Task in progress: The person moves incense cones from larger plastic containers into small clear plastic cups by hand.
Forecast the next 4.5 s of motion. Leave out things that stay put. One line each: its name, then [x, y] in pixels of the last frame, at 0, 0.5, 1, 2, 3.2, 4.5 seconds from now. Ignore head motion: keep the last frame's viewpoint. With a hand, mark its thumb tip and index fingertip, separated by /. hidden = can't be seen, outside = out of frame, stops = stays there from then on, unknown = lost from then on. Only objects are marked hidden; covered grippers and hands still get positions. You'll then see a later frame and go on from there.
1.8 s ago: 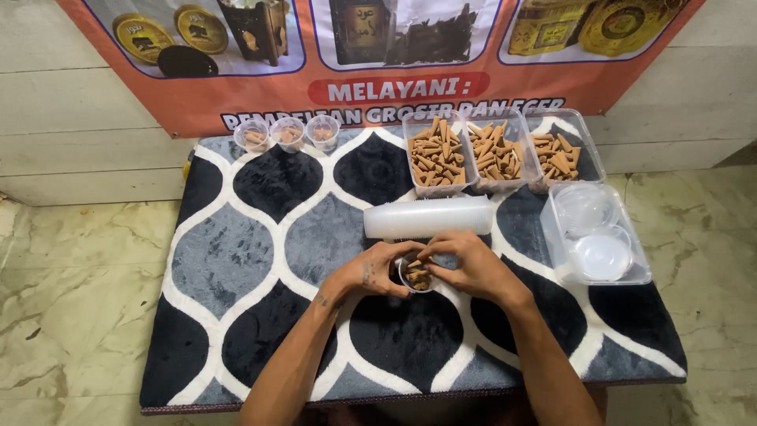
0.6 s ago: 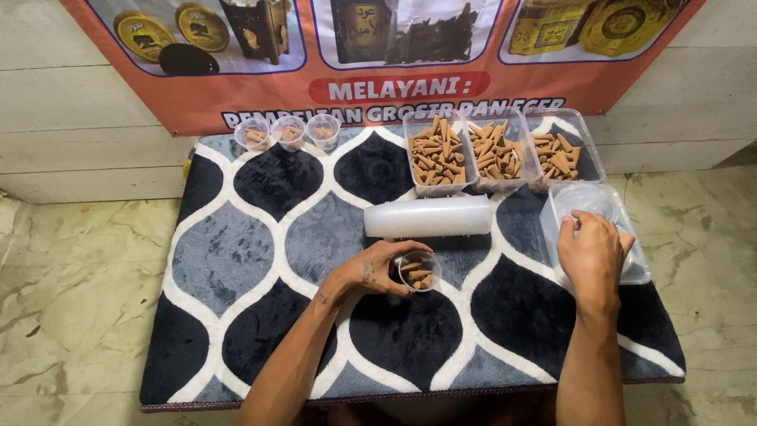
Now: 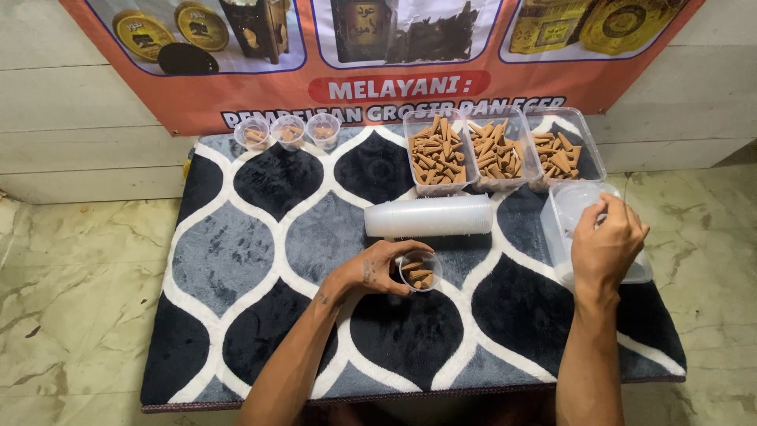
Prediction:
round clear plastic lid: [595, 213] [477, 238] [423, 266] stops
left hand: [411, 294]/[433, 254] [414, 293]/[434, 247] [418, 292]/[433, 241] [420, 288]/[435, 246] [420, 281]/[431, 240] [420, 255]/[435, 239]
right hand: [603, 204]/[599, 197] [491, 220]/[479, 218] [422, 249]/[424, 248] [428, 248]/[426, 241] [422, 256]/[415, 238] [424, 257]/[419, 241]

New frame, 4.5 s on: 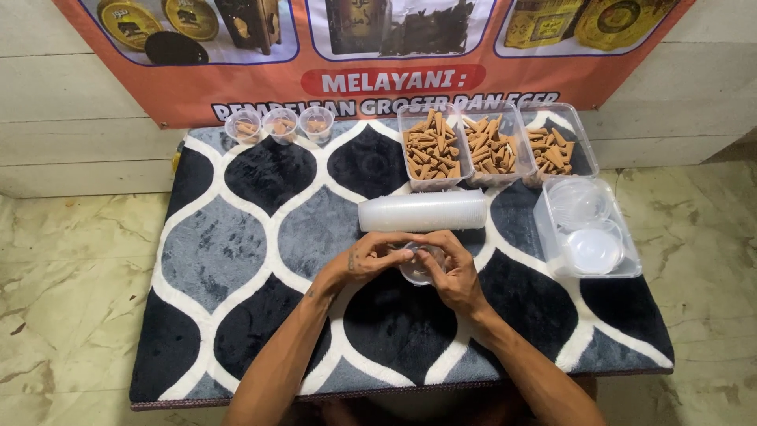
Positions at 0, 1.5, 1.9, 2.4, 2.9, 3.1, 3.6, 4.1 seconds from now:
left hand: [413, 251]/[429, 235] [422, 266]/[435, 236] [427, 267]/[439, 238] [423, 242]/[435, 244] [415, 239]/[428, 232] [413, 234]/[425, 229] [416, 237]/[427, 226] [427, 251]/[434, 239]
right hand: [418, 253]/[413, 237] [433, 242]/[430, 241] [434, 241]/[436, 247] [426, 243]/[430, 250] [442, 235]/[419, 233] [441, 235]/[417, 232] [447, 237]/[427, 227] [441, 235]/[439, 244]

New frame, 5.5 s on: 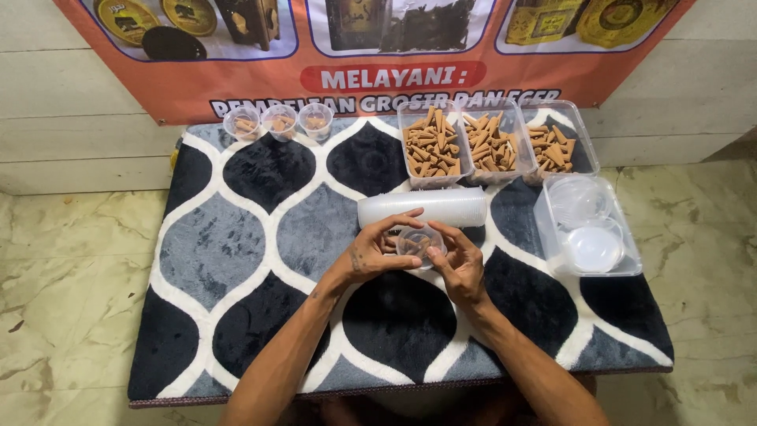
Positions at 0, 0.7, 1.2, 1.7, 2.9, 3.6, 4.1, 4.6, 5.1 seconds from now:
small clear plastic cup: [418, 250] [368, 195] [331, 187] [350, 149] [351, 116] stops
round clear plastic lid: [419, 246] [368, 190] [331, 182] [350, 145] [351, 111] stops
small clear plastic cup: hidden hidden hidden hidden hidden [479, 207] [480, 207] [497, 202] [436, 243]
left hand: [421, 264]/[422, 226] [377, 216]/[375, 189] [341, 204]/[333, 184] [352, 165]/[351, 147] [361, 143]/[365, 119] [403, 232]/[393, 190] [404, 232]/[393, 191] [404, 231]/[393, 191] [396, 216]/[381, 193]
right hand: [432, 249]/[433, 219] [451, 233]/[443, 218] [427, 245]/[419, 233] [421, 250]/[415, 237] [419, 253]/[414, 244] [487, 213]/[475, 212] [485, 210]/[478, 209] [487, 206]/[493, 207] [436, 258]/[438, 256]

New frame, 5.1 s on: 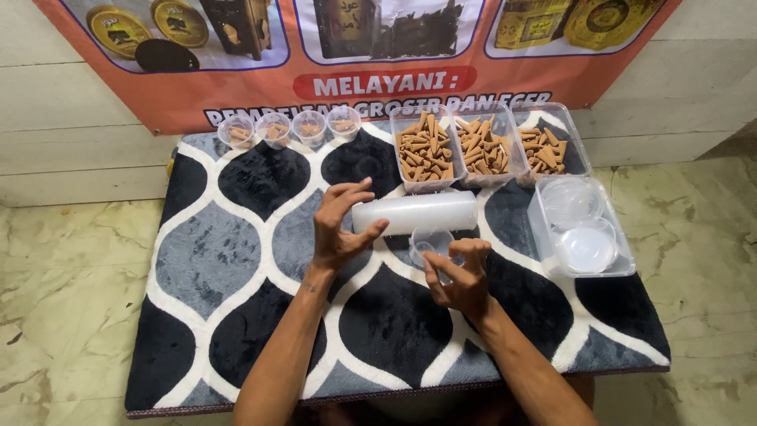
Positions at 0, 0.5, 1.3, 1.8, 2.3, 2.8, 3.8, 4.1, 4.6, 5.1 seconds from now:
small clear plastic cup: [431, 246] [418, 249] [421, 283] [426, 282] [424, 282] [415, 277] stops
brown incense cone: hidden hidden hidden hidden hidden [415, 151] [408, 282] stops
left hand: [389, 220]/[374, 197] [414, 294]/[402, 264] [417, 316]/[438, 266] [419, 309]/[439, 262] [417, 309]/[438, 262] [413, 304]/[430, 258] stops
right hand: [431, 261]/[433, 259] [419, 270]/[416, 268] [445, 269]/[437, 259] [430, 221]/[433, 214] [418, 164]/[415, 160] [422, 161]/[418, 154] [428, 244]/[424, 239] [437, 173]/[435, 173] [441, 165]/[440, 166] [431, 174]/[432, 171]

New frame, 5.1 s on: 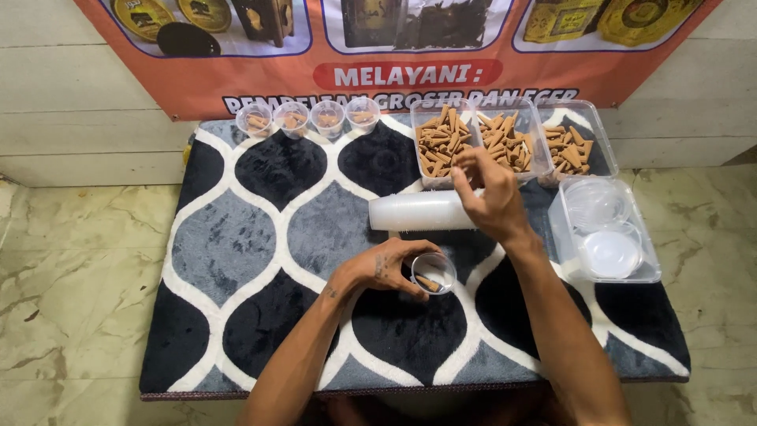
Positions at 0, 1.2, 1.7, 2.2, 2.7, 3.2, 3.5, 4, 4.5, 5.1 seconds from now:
brown incense cone: [457, 163] [428, 271] [427, 272] [427, 272] [427, 272] [427, 272] [427, 272] hidden hidden hidden
brown incense cone: hidden hidden hidden hidden hidden [440, 141] [446, 139] [425, 260] [421, 270] [422, 270]
right hand: [454, 170]/[455, 166] [444, 267]/[433, 260] [448, 263]/[438, 258] [464, 174]/[459, 166] [443, 148]/[428, 126] [437, 149]/[437, 140] [447, 152]/[441, 134] [428, 259]/[420, 245] [428, 259]/[420, 247] [448, 160]/[455, 179]

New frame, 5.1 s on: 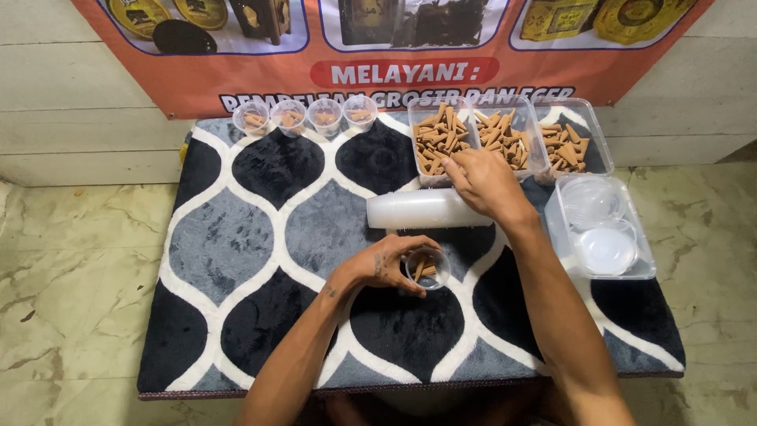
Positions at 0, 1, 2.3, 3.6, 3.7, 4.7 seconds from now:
brown incense cone: hidden [434, 159] [420, 265] [426, 271] [426, 271] hidden
brown incense cone: hidden hidden hidden [429, 158] [429, 157] [428, 256]
right hand: [445, 159]/[452, 178] [435, 161]/[449, 180] [436, 275]/[419, 259] [427, 168]/[431, 173] [427, 167]/[431, 171] [429, 256]/[426, 244]

